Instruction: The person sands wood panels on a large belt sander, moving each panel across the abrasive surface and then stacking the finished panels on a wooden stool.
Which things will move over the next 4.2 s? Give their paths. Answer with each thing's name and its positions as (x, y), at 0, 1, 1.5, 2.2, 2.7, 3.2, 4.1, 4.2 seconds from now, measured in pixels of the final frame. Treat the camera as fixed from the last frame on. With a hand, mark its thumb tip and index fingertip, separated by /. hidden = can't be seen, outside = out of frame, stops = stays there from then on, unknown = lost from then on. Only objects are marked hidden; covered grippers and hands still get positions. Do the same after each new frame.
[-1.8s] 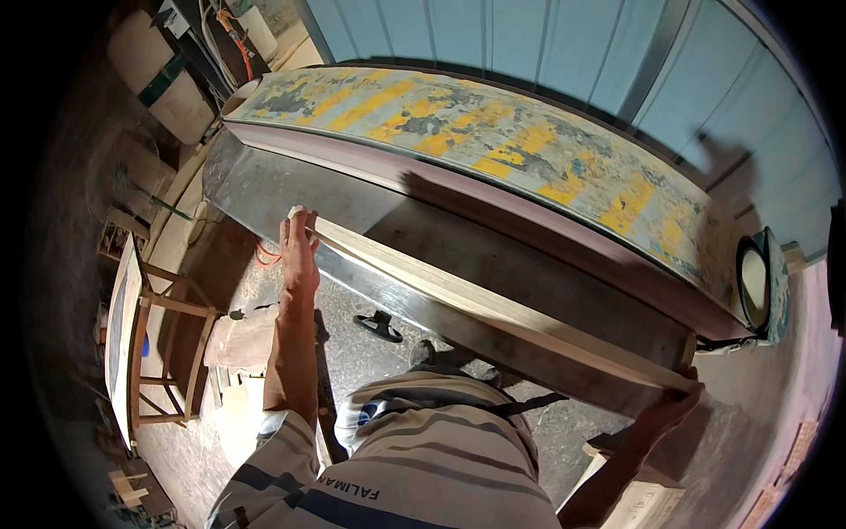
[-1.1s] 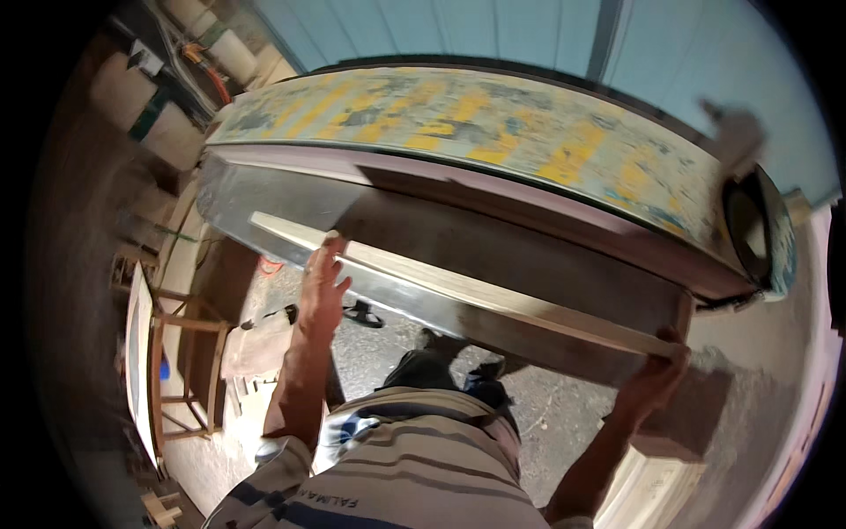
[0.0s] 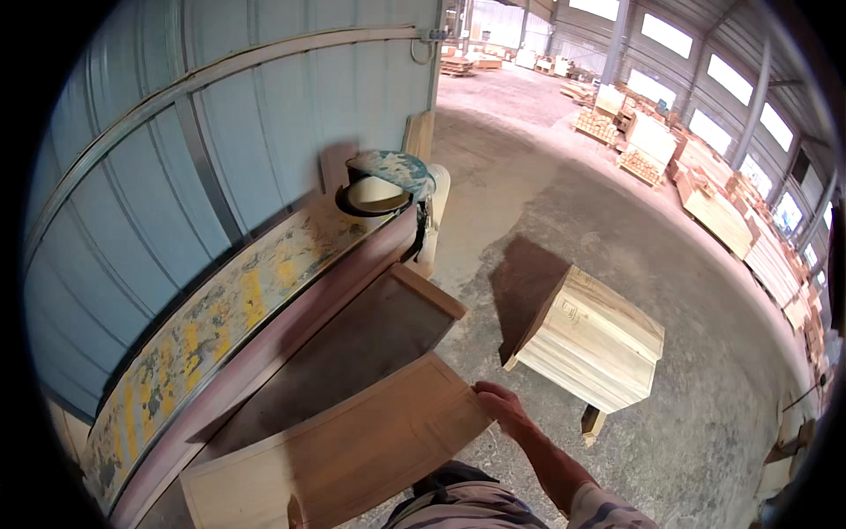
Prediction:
long carved wooden panel: (341, 456) (513, 414) (512, 421) (494, 421) (470, 403) (468, 385) (456, 382) (455, 381)
left hand: (310, 524)/(300, 508) (434, 405)/(436, 402) (428, 409)/(420, 403) (422, 410)/(437, 405) (423, 395)/(423, 396) (421, 374)/(416, 375) stops
right hand: (484, 394)/(477, 386) (614, 430)/(595, 438) (609, 432)/(594, 437) (596, 447)/(592, 442) (605, 431)/(591, 428) (600, 420)/(585, 417) (590, 415)/(576, 411) (588, 414)/(573, 410)

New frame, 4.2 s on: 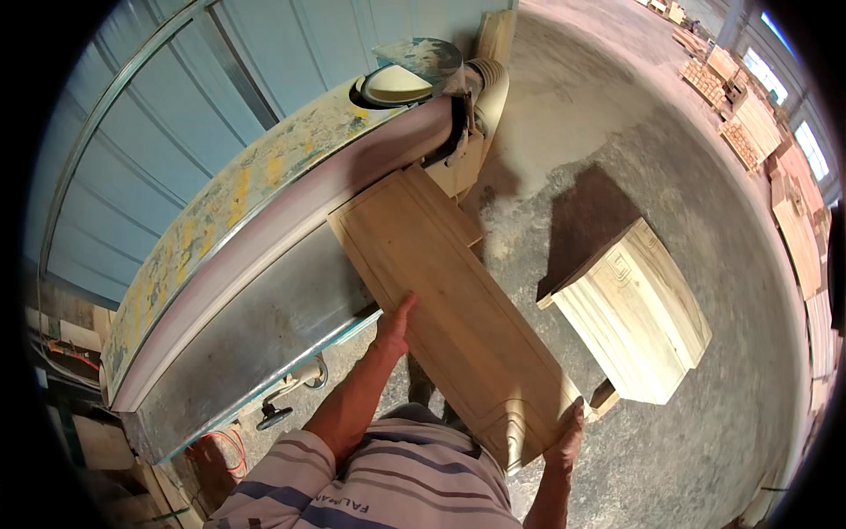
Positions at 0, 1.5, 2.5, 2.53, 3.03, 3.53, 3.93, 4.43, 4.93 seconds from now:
long carved wooden panel: (452, 315) (467, 322) (452, 328) (456, 328) (459, 312) (482, 343) (474, 356) (548, 328) (509, 385)
left hand: (413, 296)/(411, 295) (415, 301)/(417, 299) (395, 311)/(396, 289) (393, 316)/(389, 288) (377, 286)/(391, 281) (406, 292)/(413, 285) (398, 296)/(403, 293) (497, 371)/(497, 337) (447, 381)/(453, 364)
right hand: (584, 410)/(573, 394) (575, 416)/(568, 404) (550, 401)/(547, 391) (550, 399)/(546, 390) (543, 386)/(538, 375) (568, 415)/(564, 406) (564, 438)/(570, 438) (641, 426)/(628, 393) (602, 413)/(586, 393)

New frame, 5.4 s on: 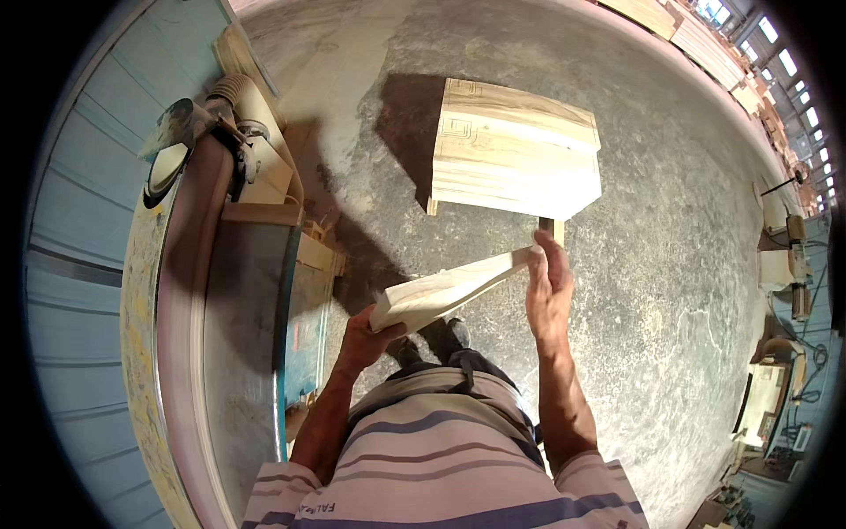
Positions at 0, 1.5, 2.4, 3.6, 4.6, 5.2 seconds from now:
long carved wooden panel: (447, 291) (354, 252) (365, 287) (338, 280) (344, 283) (347, 280)
left hand: (403, 330)/(397, 311) (246, 300)/(257, 269) (319, 310)/(326, 301) (309, 297)/(315, 297) (316, 300)/(321, 297) (308, 304)/(317, 302)
right hand: (543, 252)/(542, 235) (583, 260)/(561, 246) (545, 260)/(533, 253) (513, 260)/(498, 253) (517, 262)/(503, 257) (509, 265)/(493, 260)

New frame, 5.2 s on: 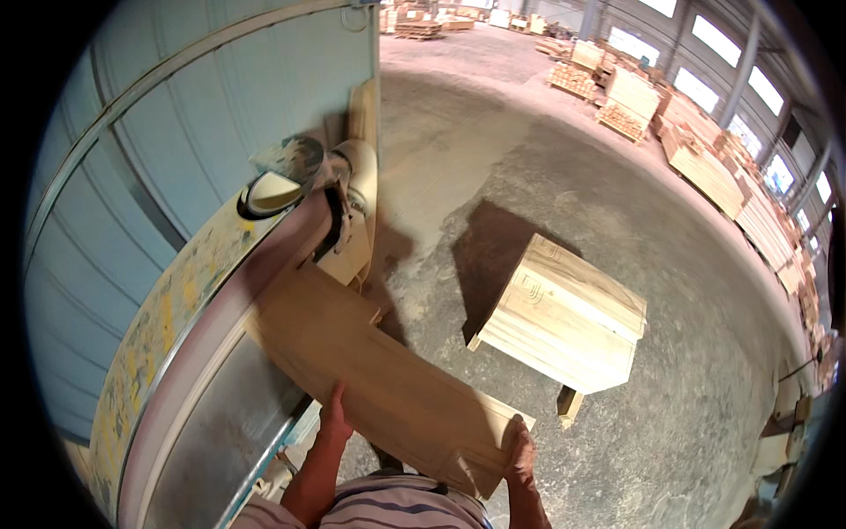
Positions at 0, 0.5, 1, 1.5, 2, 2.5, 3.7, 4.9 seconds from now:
long carved wooden panel: (383, 384) (383, 386) (387, 334) (512, 300) (532, 477) (425, 438) (392, 391) (381, 386)
left hand: (339, 385)/(344, 384) (335, 381)/(342, 377) (312, 346)/(334, 336) (410, 374)/(411, 347) (481, 465)/(473, 437) (492, 456)/(499, 427) (356, 390)/(357, 388) (343, 380)/(346, 381)
right hand: (526, 427)/(514, 418) (516, 425)/(506, 418) (527, 422)/(507, 428) (627, 443)/(627, 431) (636, 492)/(640, 477) (608, 480)/(593, 473) (551, 424)/(538, 413) (529, 423)/(518, 413)

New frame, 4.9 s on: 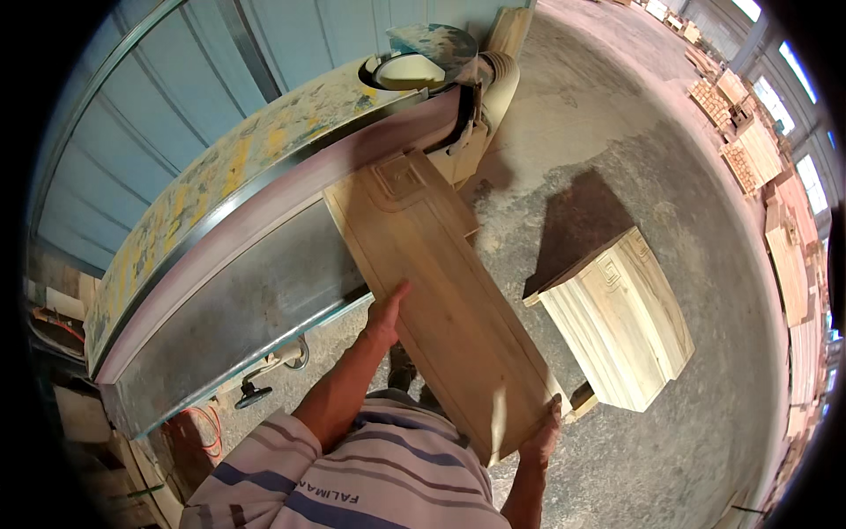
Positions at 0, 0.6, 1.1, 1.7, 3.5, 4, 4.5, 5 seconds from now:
long carved wooden panel: (443, 304) (440, 303) (445, 302) (449, 309) (449, 310) (455, 306) (477, 353) (470, 302)
left hand: (407, 283)/(406, 285) (402, 284)/(404, 281) (398, 279)/(400, 276) (413, 300)/(410, 298) (397, 279)/(406, 276) (399, 281)/(398, 272) (403, 310)/(402, 283) (430, 306)/(436, 290)
right hand: (561, 406)/(554, 390) (557, 406)/(547, 391) (549, 403)/(542, 390) (565, 417)/(557, 402) (537, 402)/(536, 391) (537, 385)/(528, 372) (540, 406)/(535, 391) (551, 439)/(544, 439)

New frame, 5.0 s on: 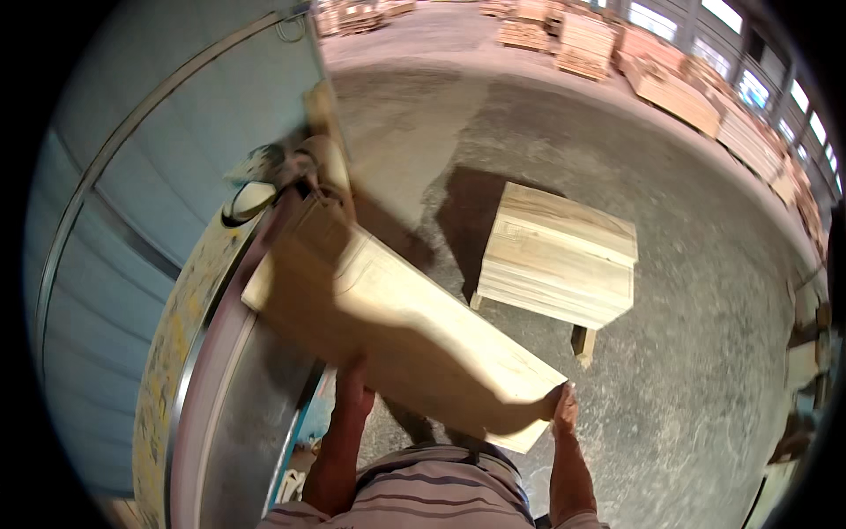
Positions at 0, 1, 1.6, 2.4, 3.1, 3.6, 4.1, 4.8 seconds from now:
long carved wooden panel: (397, 333) (452, 368) (455, 373) (362, 293) (411, 370) (394, 356) (384, 348) (394, 356)
left hand: (360, 354)/(362, 342) (408, 401)/(403, 384) (419, 404)/(415, 389) (352, 352)/(343, 334) (344, 377)/(355, 369) (357, 366)/(366, 363) (342, 358)/(351, 358) (348, 377)/(327, 358)
right hand: (560, 385)/(556, 390) (545, 337)/(529, 334) (450, 391)/(458, 357) (552, 385)/(553, 386) (574, 362)/(565, 357) (550, 360)/(542, 354) (534, 357)/(522, 354) (507, 367)/(499, 357)

